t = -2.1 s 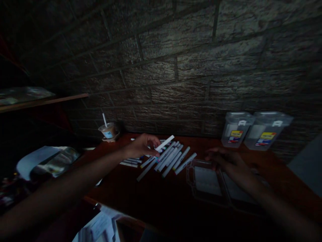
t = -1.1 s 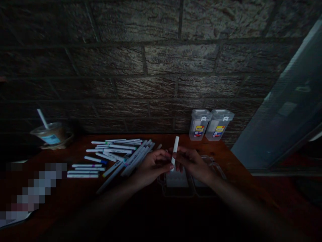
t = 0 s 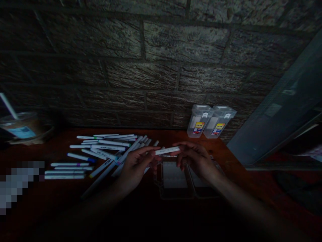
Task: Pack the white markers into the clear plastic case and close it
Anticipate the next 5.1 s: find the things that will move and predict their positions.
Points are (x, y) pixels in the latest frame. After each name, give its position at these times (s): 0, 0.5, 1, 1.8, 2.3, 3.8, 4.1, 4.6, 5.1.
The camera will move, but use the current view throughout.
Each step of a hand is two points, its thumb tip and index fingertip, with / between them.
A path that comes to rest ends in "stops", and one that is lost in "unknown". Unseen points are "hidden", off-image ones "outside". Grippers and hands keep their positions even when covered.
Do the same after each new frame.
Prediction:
white marker: (168, 151) (165, 160) (167, 159) (170, 158) (167, 157) (169, 155) (170, 150) stops
left hand: (157, 152)/(160, 149) (164, 160)/(159, 163) (164, 161)/(165, 160) (164, 161)/(167, 157) (163, 159)/(165, 156) (158, 157)/(165, 151) (155, 153)/(161, 146) (157, 156)/(161, 145) (157, 157)/(162, 148)
right hand: (179, 148)/(173, 146) (169, 161)/(168, 157) (170, 159)/(172, 156) (168, 162)/(171, 159) (169, 157)/(170, 160) (179, 148)/(179, 152) (185, 148)/(181, 145) stops

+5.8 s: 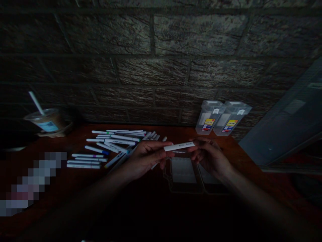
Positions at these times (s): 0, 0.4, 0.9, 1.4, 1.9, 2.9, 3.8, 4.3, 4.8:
white marker: (179, 146) (179, 146) (179, 146) (180, 149) (178, 145) (177, 147) (179, 150) (178, 159) (177, 159)
left hand: (168, 152)/(172, 143) (168, 149)/(170, 144) (167, 150)/(170, 144) (166, 150)/(169, 146) (165, 148)/(169, 141) (166, 146)/(168, 146) (170, 153)/(169, 151) (175, 161)/(176, 159) (175, 162)/(178, 160)
right hand: (194, 143)/(190, 140) (194, 143)/(190, 141) (194, 142)/(191, 141) (192, 149)/(190, 146) (192, 142)/(189, 143) (191, 144)/(188, 143) (185, 150)/(185, 148) (177, 163)/(176, 160) (176, 166)/(176, 161)

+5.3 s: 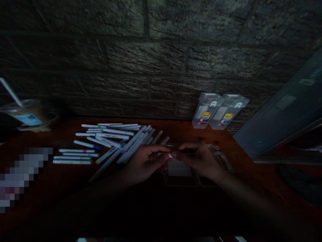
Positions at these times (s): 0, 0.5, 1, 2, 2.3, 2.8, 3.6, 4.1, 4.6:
white marker: (172, 155) (170, 155) (169, 147) (168, 141) (168, 141) (170, 141) (171, 139) (172, 144) (172, 145)
left hand: (170, 156)/(174, 155) (170, 155)/(175, 153) (164, 144)/(168, 145) (156, 136)/(159, 137) (155, 135)/(158, 135) (160, 138)/(163, 138) (158, 138)/(163, 135) (164, 145)/(162, 144) (163, 145)/(167, 143)
right hand: (172, 156)/(173, 157) (171, 158)/(172, 158) (176, 150)/(177, 149) (185, 143)/(177, 138) (185, 144)/(176, 138) (181, 143)/(177, 139) (186, 137)/(183, 137) (178, 145)/(179, 143) (177, 145)/(177, 145)

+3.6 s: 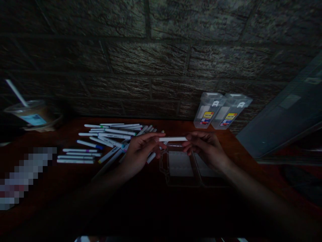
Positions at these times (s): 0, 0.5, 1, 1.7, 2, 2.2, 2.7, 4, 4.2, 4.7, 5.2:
white marker: (173, 139) (174, 144) (174, 145) (175, 144) (176, 144) (177, 145) (175, 153) (172, 140) (172, 139) (174, 138) (175, 137)
left hand: (160, 138)/(165, 135) (165, 146)/(164, 144) (165, 145)/(168, 143) (164, 144)/(169, 141) (166, 144)/(169, 141) (167, 146)/(168, 143) (171, 154)/(172, 151) (158, 137)/(162, 137) (158, 137)/(162, 136) (158, 136)/(165, 134) (160, 140)/(167, 133)
right hand: (187, 137)/(185, 137) (180, 146)/(181, 143) (178, 145)/(179, 145) (180, 143)/(181, 143) (179, 144)/(180, 144) (178, 146)/(178, 145) (174, 156)/(173, 154) (186, 140)/(182, 137) (187, 138)/(183, 138) (191, 133)/(186, 134) (191, 130)/(189, 136)

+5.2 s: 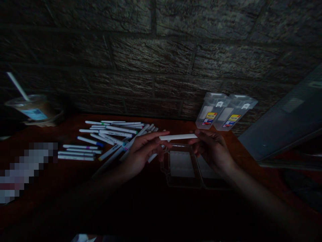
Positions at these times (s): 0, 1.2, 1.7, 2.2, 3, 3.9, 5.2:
white marker: (178, 137) (177, 153) (176, 148) (173, 141) (178, 137) (175, 140) (176, 142)
left hand: (162, 139)/(170, 133) (174, 153)/(173, 153) (170, 146)/(172, 147) (162, 137)/(165, 138) (162, 138)/(170, 133) (166, 139)/(170, 136) (168, 141)/(168, 143)
right hand: (195, 131)/(192, 136) (175, 156)/(177, 154) (179, 150)/(179, 148) (186, 145)/(182, 140) (193, 131)/(191, 136) (185, 142)/(187, 140) (187, 140)/(185, 141)

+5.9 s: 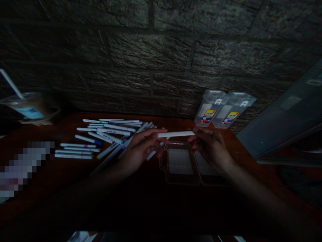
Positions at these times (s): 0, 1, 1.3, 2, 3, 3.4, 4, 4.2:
white marker: (176, 134) (177, 143) (177, 147) (175, 147) (174, 135) (175, 135) (172, 145) (171, 150)
left hand: (159, 134)/(167, 131) (168, 145)/(169, 140) (171, 149)/(169, 147) (171, 149)/(173, 147) (158, 133)/(165, 131) (159, 135)/(167, 131) (168, 144)/(170, 142) (171, 151)/(171, 149)
right hand: (193, 129)/(189, 131) (179, 146)/(179, 142) (176, 151)/(179, 149) (176, 151)/(179, 150) (190, 130)/(188, 135) (190, 128)/(189, 135) (177, 147)/(178, 146) (174, 153)/(175, 151)

